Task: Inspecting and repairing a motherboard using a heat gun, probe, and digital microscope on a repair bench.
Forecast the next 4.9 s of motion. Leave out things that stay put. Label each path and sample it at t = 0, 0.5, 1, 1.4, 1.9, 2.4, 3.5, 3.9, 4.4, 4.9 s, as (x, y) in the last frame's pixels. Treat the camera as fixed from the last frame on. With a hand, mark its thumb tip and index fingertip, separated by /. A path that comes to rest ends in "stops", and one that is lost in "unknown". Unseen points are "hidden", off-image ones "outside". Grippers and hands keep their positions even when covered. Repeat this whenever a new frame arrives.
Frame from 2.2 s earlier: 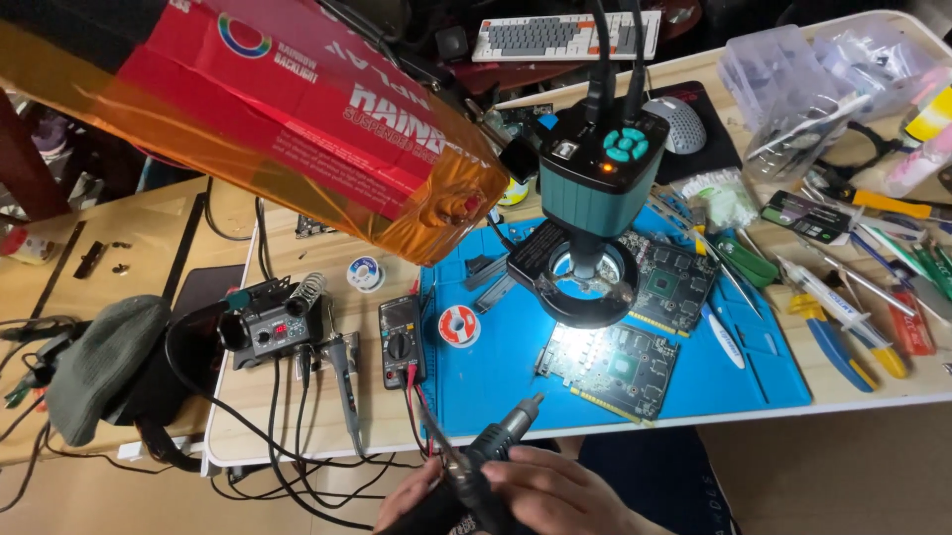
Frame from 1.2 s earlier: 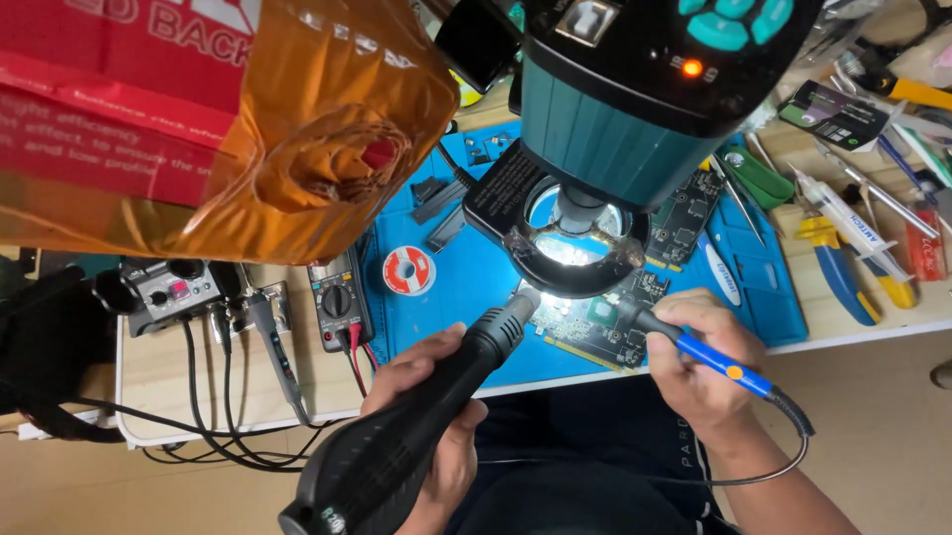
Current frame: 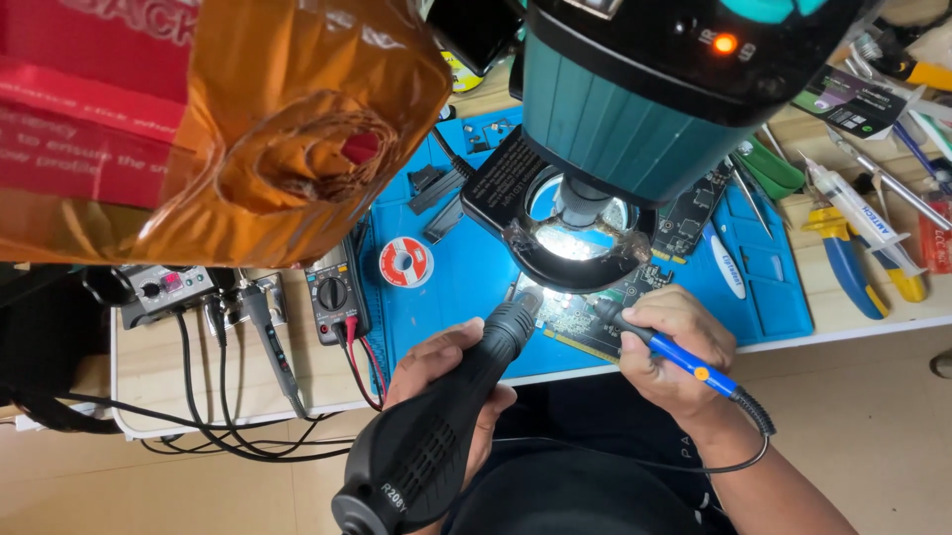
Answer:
black heat gun: (446, 409) (467, 375) (473, 362) (477, 351) stops
left hand: (498, 400)/(457, 354) (520, 356)/(486, 310) (529, 348)/(485, 310) (528, 343)/(521, 335) (523, 341)/(488, 300) stops

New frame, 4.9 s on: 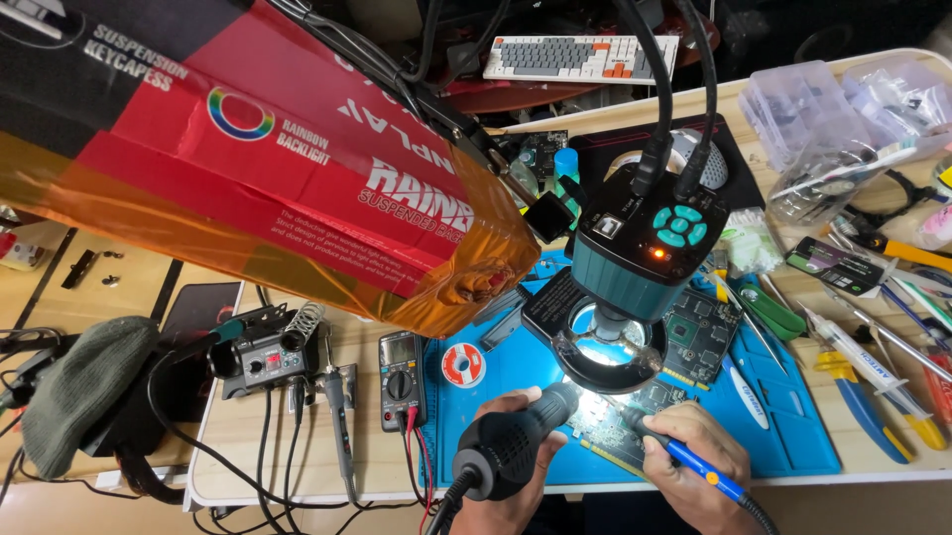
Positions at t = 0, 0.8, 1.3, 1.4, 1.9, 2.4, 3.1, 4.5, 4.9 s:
blue-handled soldering iron: (674, 446) (673, 445) (675, 445) (675, 444) (694, 364) (689, 362) (680, 362) stops
right hand: (648, 435)/(648, 422) (646, 435)/(647, 421) (647, 433)/(646, 418) (648, 434)/(646, 418) (676, 366)/(664, 365) (667, 362)/(668, 374) (660, 364)/(664, 377) (656, 367)/(658, 374) (657, 363)/(664, 379)

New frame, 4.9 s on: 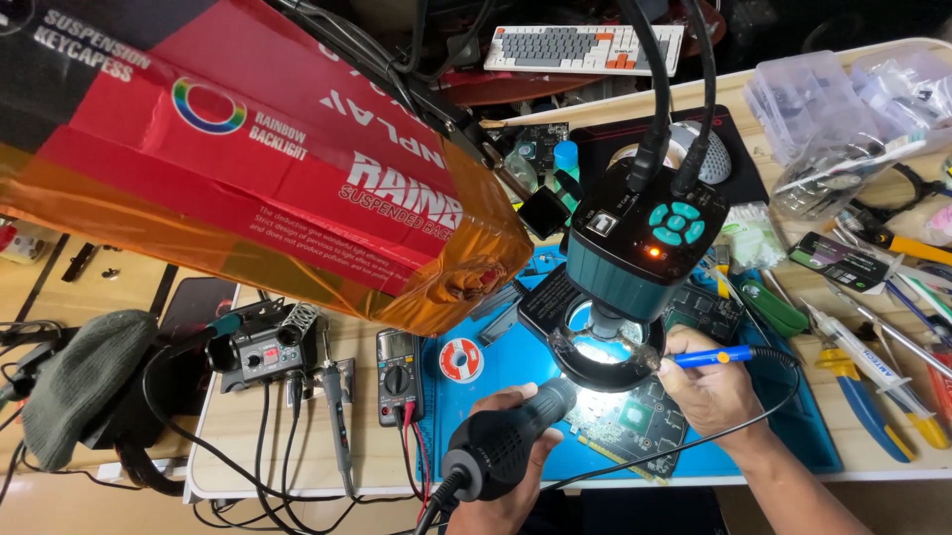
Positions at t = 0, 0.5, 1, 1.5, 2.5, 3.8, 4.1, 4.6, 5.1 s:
black heat gun: (507, 435) (507, 436) (494, 451) (461, 471) (470, 459) (451, 487) outside (30, 514) (165, 371)
blue-handled soldering iron: (683, 360) (684, 359) (686, 360) (682, 357) (686, 357) (691, 356) (694, 352) (713, 354) (701, 361)
left hand: (554, 432)/(526, 392) (554, 434)/(525, 393) (541, 445)/(512, 406) (497, 464)/(460, 436) (512, 451)/(474, 418) (396, 492)/(435, 462) outside outside/(29, 520) (124, 420)/(147, 389)
right hand: (663, 360)/(669, 376) (663, 362)/(667, 375) (663, 359)/(668, 375) (662, 358)/(668, 374) (663, 360)/(666, 374) (666, 357)/(662, 365) (673, 352)/(678, 356) (688, 354)/(692, 344) (678, 359)/(669, 359)

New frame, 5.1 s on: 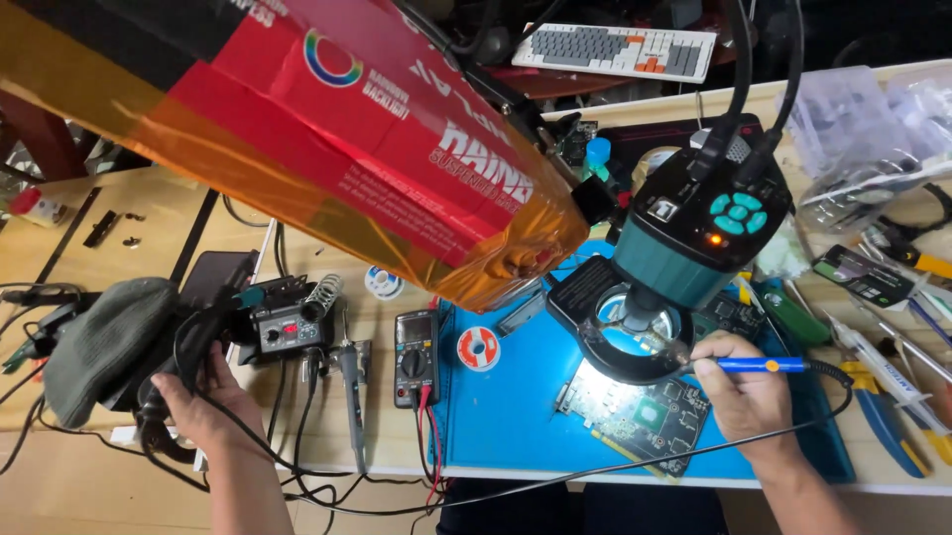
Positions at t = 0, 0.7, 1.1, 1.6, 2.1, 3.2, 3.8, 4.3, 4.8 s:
black heat gun: (193, 339) (237, 339) (238, 344) (245, 347) stops
blue-handled soldering iron: (726, 364) (724, 366) (728, 368) (742, 368) (781, 407) (763, 390) (750, 389) (748, 391) (739, 402)
left hand: (152, 383)/(173, 356) (193, 382)/(230, 367) (214, 390)/(203, 386) (246, 392)/(210, 381) (486, 455)/(479, 429) (581, 401)/(569, 380) stops
right hand: (703, 361)/(694, 360) (703, 363)/(691, 362) (707, 366)/(691, 362) (722, 361)/(707, 359) (772, 400)/(761, 389) (761, 370)/(751, 383) (734, 371)/(718, 382) (726, 372)/(709, 382) (711, 387)/(700, 382)

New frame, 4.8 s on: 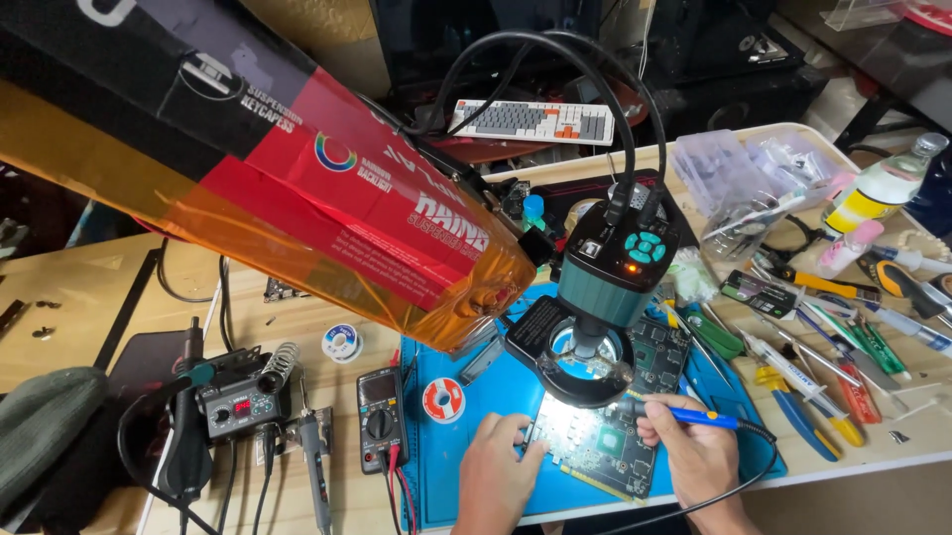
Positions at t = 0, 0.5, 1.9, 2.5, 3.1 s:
blue-handled soldering iron: (678, 413) (670, 415) (703, 413) (700, 417) (724, 431)
green graphics card circuit board: (597, 440) (595, 437) (439, 419) (433, 343) (428, 277)
left hand: (546, 440)/(531, 421) (544, 438)/(531, 420) (366, 426)/(361, 411) (340, 291)/(337, 303) (451, 331)/(459, 330)
right hand: (653, 403)/(644, 401) (647, 408)/(641, 400) (685, 400)/(674, 395) (678, 406)/(669, 397) (706, 419)/(701, 411)

